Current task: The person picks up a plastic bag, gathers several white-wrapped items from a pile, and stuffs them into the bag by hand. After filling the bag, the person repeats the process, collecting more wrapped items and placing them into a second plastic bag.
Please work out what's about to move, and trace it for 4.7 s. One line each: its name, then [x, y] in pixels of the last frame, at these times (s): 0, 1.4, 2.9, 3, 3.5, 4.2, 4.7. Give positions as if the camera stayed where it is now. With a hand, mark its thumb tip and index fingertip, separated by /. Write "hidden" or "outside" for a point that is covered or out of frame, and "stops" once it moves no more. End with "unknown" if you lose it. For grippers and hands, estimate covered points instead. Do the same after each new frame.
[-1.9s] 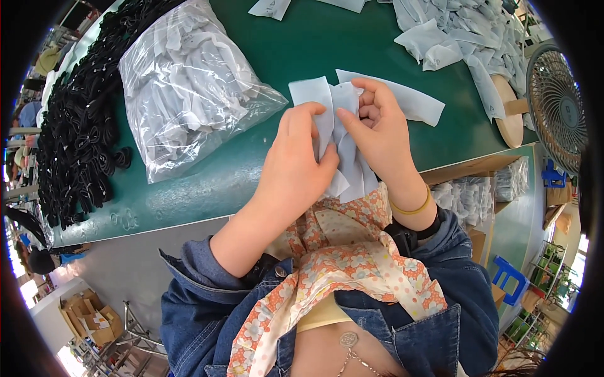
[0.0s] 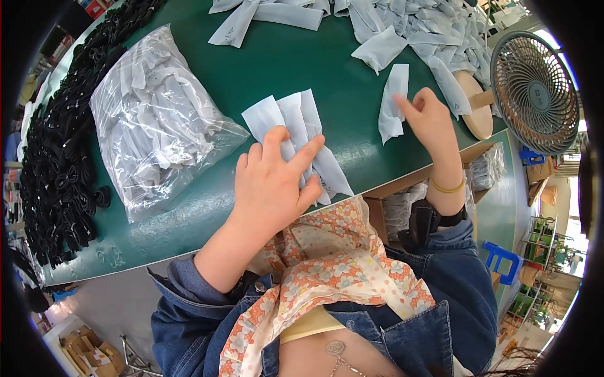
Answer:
clear plastic bag of wrapped items: [156, 123] [156, 123] [144, 123] [140, 129] [130, 129] [147, 118] [149, 115]
bunch of white-wrapped items: [297, 137] [298, 138] [279, 170] [221, 221] [157, 146] hidden hidden
white-wrapped item: [394, 102] [326, 133] hidden hidden hidden hidden hidden
white-wrapped item: [380, 49] [348, 117] hidden hidden hidden hidden hidden
left hand: [308, 179]/[320, 146] [312, 176]/[314, 140] [151, 184]/[140, 165] [147, 182]/[141, 161] [155, 198]/[140, 177] [169, 135]/[156, 103] [174, 149]/[164, 112]
right hand: [405, 107]/[412, 106] [351, 137]/[350, 115] [307, 199]/[279, 148] [269, 218]/[211, 192] [162, 183]/[133, 157] [261, 144]/[246, 137] outside

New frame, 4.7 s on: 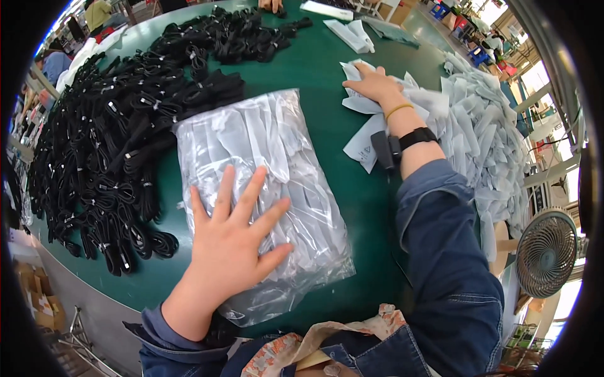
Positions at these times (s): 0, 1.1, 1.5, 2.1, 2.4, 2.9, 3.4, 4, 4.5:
clear plastic bag of wrapped items: [260, 198] [267, 216] stops
bunch of white-wrapped items: [373, 92] [411, 266] [391, 286] [392, 287] [386, 284] [383, 280] [385, 281] [381, 271] [375, 287]
white-wrapped item: hidden [436, 261] [436, 261] [418, 265] [387, 279] [384, 276] hidden hidden hidden
white-wrapped item: hidden [431, 223] [431, 223] [431, 223] [431, 223] [405, 266] [395, 276] hidden hidden
white-wrapped item: hidden [442, 249] [442, 249] [442, 249] [442, 249] [442, 249] [426, 237] [405, 273] hidden
left hand: [279, 248]/[279, 205] [365, 267]/[362, 257] [369, 296]/[361, 273] [371, 302]/[386, 286] [371, 302]/[386, 285] [374, 299]/[384, 284] [375, 298]/[388, 278] [372, 296]/[387, 277] [346, 311]/[356, 300]
right hand: [350, 85]/[358, 67] [402, 283]/[411, 271] [378, 295]/[390, 270] [419, 280]/[425, 272] [401, 273]/[395, 262] [402, 279]/[412, 267] [416, 225]/[408, 215] [391, 256]/[397, 228] [362, 296]/[392, 252]

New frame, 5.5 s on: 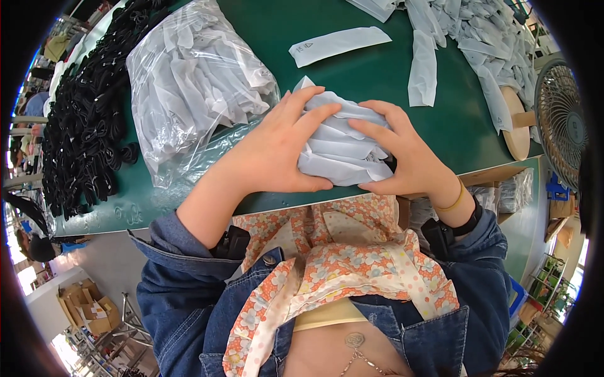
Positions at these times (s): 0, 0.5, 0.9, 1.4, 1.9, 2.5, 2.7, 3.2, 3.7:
clear plastic bag of wrapped items: [198, 90] [198, 90] [198, 90] [190, 76] [191, 70] [202, 77] [205, 81] [216, 92] [245, 127]
bunch of white-wrapped items: [342, 139] [343, 149] [337, 151] [228, 158] [230, 85] hidden hidden hidden hidden
left hand: [319, 178]/[340, 107] [326, 177]/[335, 115] [326, 179]/[333, 119] [188, 124]/[189, 104] [196, 100]/[188, 63] [236, 150]/[210, 110] [197, 173]/[173, 160] [171, 184]/[173, 190] [49, 173]/[52, 159]
right hand: [365, 188]/[352, 122] [357, 177]/[330, 136] [354, 170]/[325, 137] [271, 185]/[236, 151] [236, 94]/[241, 49] [298, 80]/[289, 60] [300, 65]/[295, 54] [298, 133]/[308, 136] [503, 152]/[514, 175]

